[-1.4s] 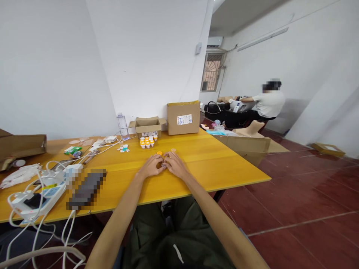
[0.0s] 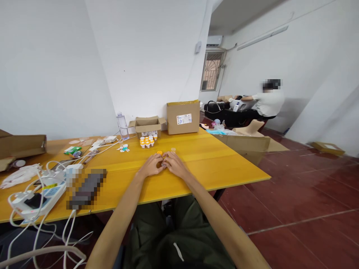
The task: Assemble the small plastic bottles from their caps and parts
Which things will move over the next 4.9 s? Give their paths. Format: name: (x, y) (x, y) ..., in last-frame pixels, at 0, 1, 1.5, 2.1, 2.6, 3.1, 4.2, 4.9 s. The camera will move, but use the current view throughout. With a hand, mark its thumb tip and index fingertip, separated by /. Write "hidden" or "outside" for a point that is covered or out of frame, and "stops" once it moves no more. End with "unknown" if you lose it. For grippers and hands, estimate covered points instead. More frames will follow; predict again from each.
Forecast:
left hand: (165, 167)/(164, 166) (165, 167)/(164, 166) (165, 167)/(164, 166) (164, 167)/(164, 166) (164, 166)/(164, 166) (164, 166)/(164, 166) (163, 166)/(166, 163) (152, 158)/(158, 156)
right hand: (163, 163)/(162, 166) (162, 162)/(162, 164) (162, 163)/(161, 163) (162, 163)/(161, 164) (163, 163)/(162, 165) (163, 163)/(162, 165) (173, 153)/(170, 153) (171, 157)/(168, 157)

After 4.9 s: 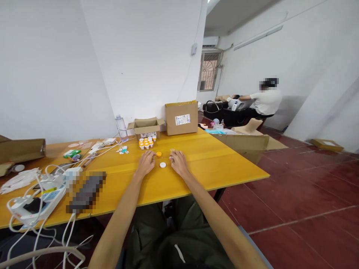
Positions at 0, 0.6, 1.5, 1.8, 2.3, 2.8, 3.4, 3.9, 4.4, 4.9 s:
left hand: (152, 160)/(157, 157) (151, 160)/(156, 158) (163, 167)/(161, 166) (162, 165)/(161, 163) stops
right hand: (171, 158)/(167, 158) (163, 159)/(160, 159) (163, 157)/(161, 159) (166, 155)/(162, 157) (175, 156)/(171, 158) (164, 162)/(162, 164) stops

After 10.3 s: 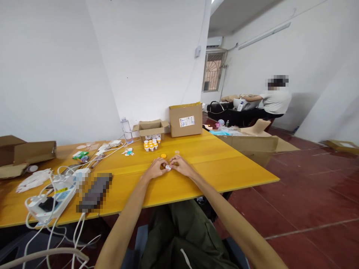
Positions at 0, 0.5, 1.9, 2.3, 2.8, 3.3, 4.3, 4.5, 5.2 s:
right hand: (168, 167)/(168, 168) (168, 167)/(169, 168) (169, 166)/(170, 168) (170, 166)/(169, 168) (170, 166)/(169, 168) (171, 167)/(169, 168) (169, 159)/(167, 160) (166, 157)/(162, 157) (166, 156)/(165, 158)

